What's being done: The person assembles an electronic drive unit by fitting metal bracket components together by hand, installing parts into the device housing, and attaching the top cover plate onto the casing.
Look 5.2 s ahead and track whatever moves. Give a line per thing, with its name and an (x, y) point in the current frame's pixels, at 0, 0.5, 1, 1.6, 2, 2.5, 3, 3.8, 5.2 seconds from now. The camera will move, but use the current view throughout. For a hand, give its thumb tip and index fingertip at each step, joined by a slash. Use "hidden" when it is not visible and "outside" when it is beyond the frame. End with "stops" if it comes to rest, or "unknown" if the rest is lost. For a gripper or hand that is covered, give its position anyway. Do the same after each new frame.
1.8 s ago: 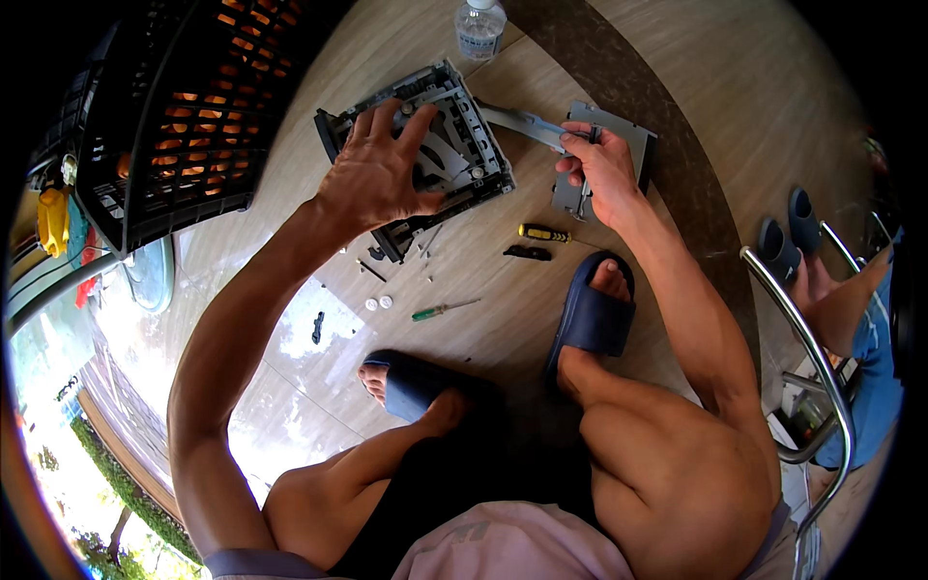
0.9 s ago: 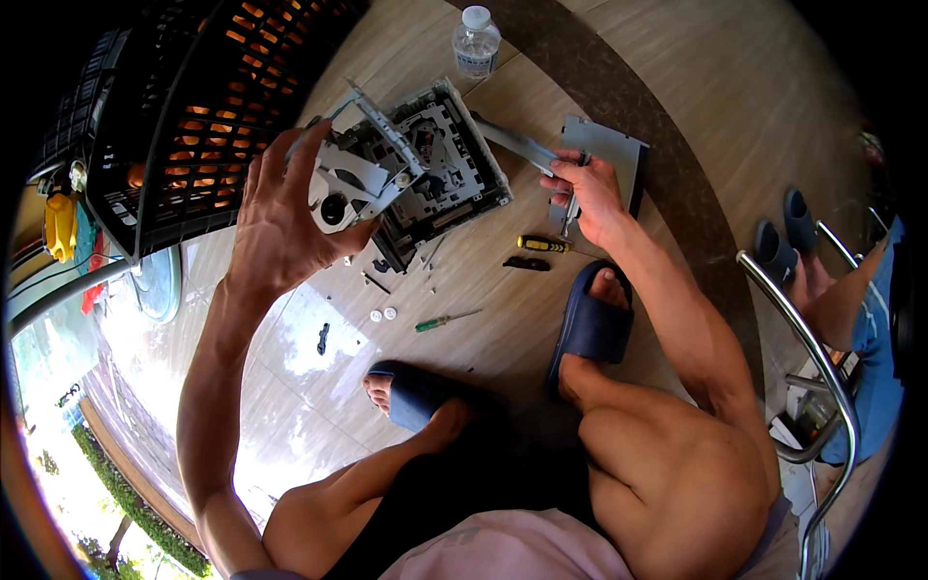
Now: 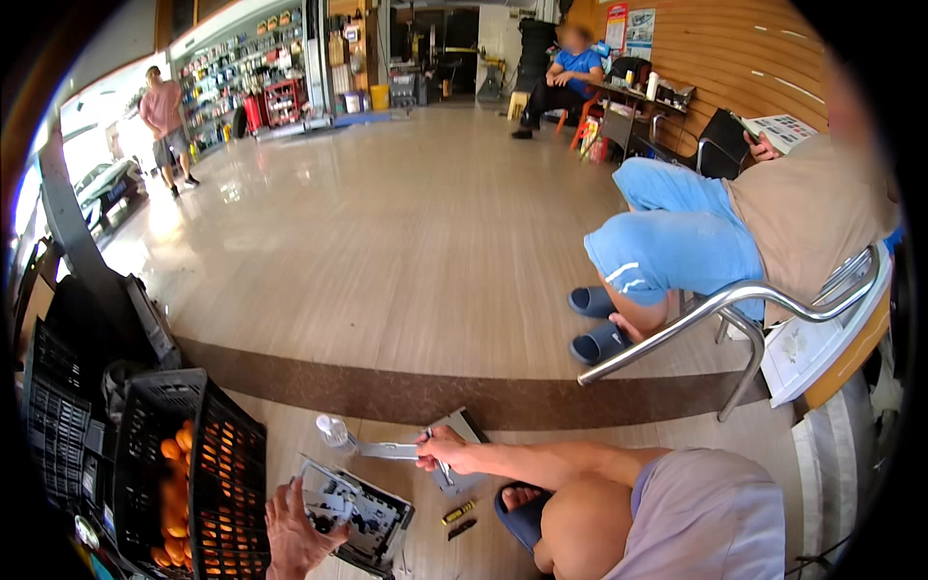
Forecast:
silver metal clamp plate with round hub: (332, 500) (333, 505) (346, 520) (359, 511) (361, 507) (363, 507) (357, 506) (354, 521) hidden
long grey metal brackets: (399, 451) (397, 454) (398, 464) (399, 463) (397, 462) (399, 464) (389, 437) (361, 504) (351, 514)
left hand: (342, 529)/(294, 480) (350, 536)/(302, 490) (363, 543)/(320, 497) (372, 532)/(337, 488) (378, 528)/(342, 487) (385, 527)/(351, 491) (366, 525)/(339, 493) (296, 544)/(284, 538) outside/(309, 579)
right hand: (416, 447)/(413, 446) (412, 451)/(409, 448) (413, 463)/(411, 456) (413, 462)/(412, 457) (416, 462)/(413, 454) (418, 462)/(415, 456) (411, 435)/(408, 431) (382, 495)/(379, 493) (446, 469)/(445, 459)

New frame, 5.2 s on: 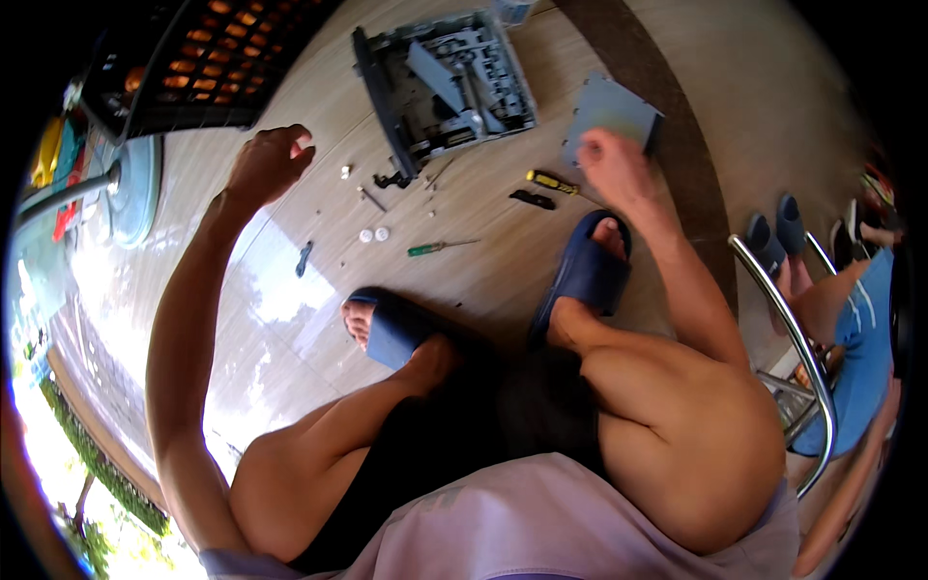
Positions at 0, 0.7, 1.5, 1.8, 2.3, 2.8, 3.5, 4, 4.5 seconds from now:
small flat metal link: (303, 260) (303, 260) (291, 247) (286, 243) hidden hidden hidden hidden hidden
short dark rod: (373, 200) (373, 200) (373, 200) (373, 200) hidden hidden (450, 65) hidden hidden
left hand: (308, 143)/(303, 134) (305, 207)/(300, 206) (310, 247)/(307, 241) (299, 220)/(293, 217) (380, 46)/(381, 43) (358, 39)/(359, 48) (305, 140)/(304, 135) (308, 123)/(308, 122) (337, 120)/(337, 116)
right hand: (583, 142)/(589, 132) (644, 136)/(658, 132) (399, 213)/(400, 203) (396, 206)/(390, 195) (386, 213)/(383, 199) (390, 208)/(386, 193) (443, 88)/(449, 83) (551, 94)/(550, 89) unknown

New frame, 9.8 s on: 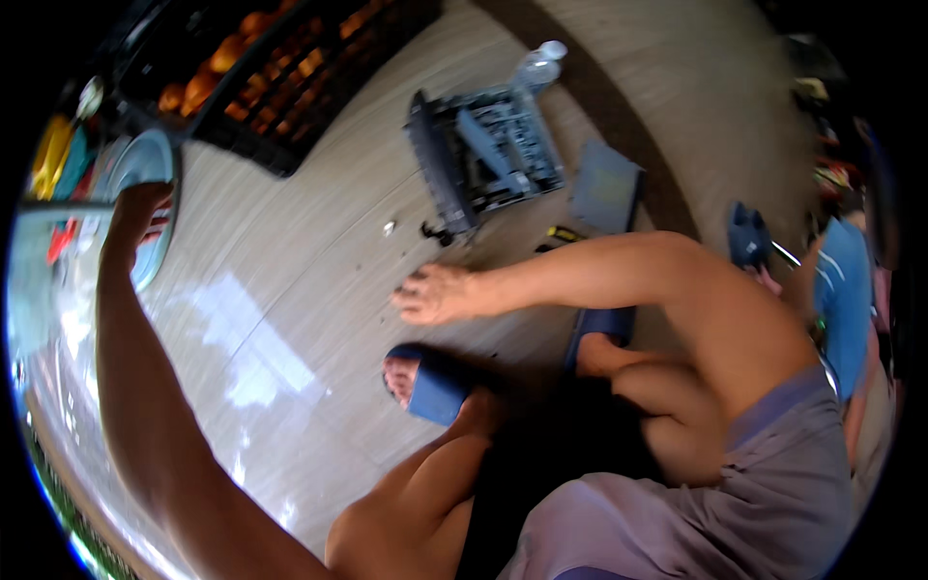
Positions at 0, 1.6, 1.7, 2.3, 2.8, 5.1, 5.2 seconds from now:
left hand: (169, 178)/(170, 186) (212, 156)/(211, 164) (215, 152)/(213, 159) (195, 165)/(194, 173) (200, 174)/(199, 182) unknown
right hand: (421, 311)/(413, 305) (435, 298)/(434, 291) (441, 295)/(440, 288) (435, 296)/(436, 291) (448, 289)/(440, 279) (434, 285)/(421, 281) (438, 292)/(424, 287)

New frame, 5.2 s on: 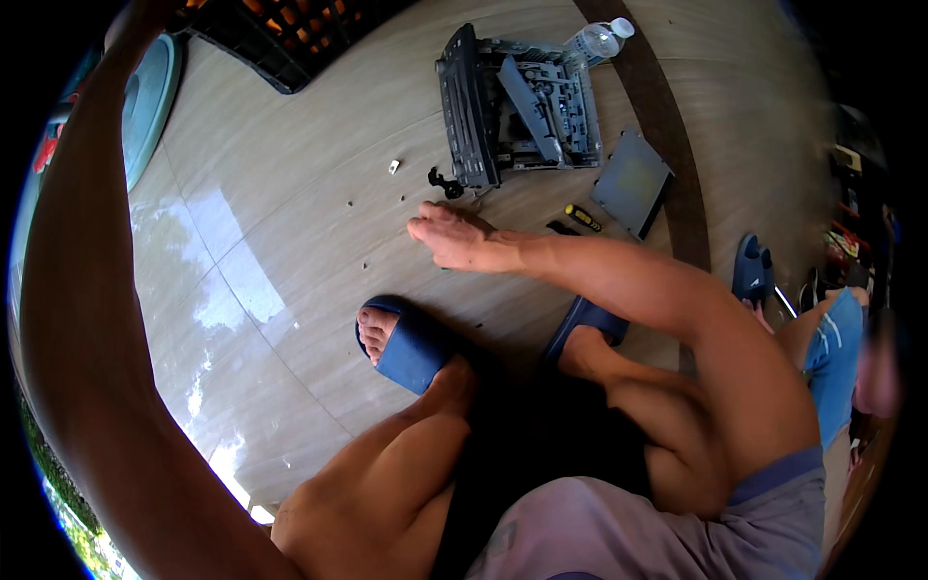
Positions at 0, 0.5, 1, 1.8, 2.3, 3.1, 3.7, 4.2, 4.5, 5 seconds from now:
right hand: (436, 243)/(422, 236) (434, 248)/(420, 236) (443, 242)/(428, 237) (468, 224)/(461, 220) (570, 69)/(567, 59) (450, 195)/(444, 188) (432, 203)/(404, 173) (433, 206)/(401, 180) (429, 211)/(397, 186) (424, 210)/(403, 185)

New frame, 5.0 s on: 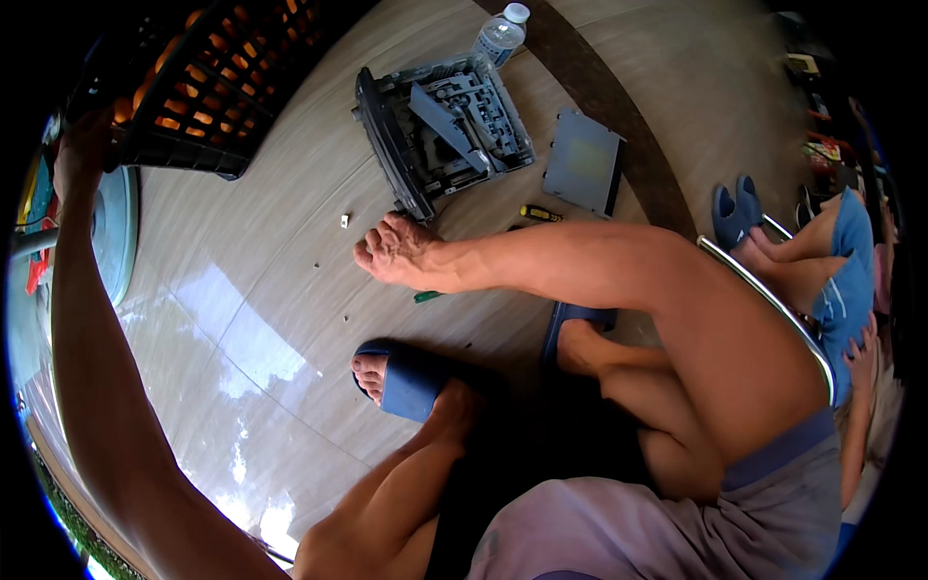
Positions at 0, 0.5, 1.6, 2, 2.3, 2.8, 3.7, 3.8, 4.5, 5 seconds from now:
right hand: (386, 254)/(360, 236) (382, 259)/(361, 242) (388, 257)/(380, 245) (387, 258)/(384, 248) (393, 260)/(388, 251) (404, 222)/(389, 218) (394, 259)/(397, 255) (398, 259)/(398, 260) (452, 132)/(459, 124) (440, 122)/(460, 99)

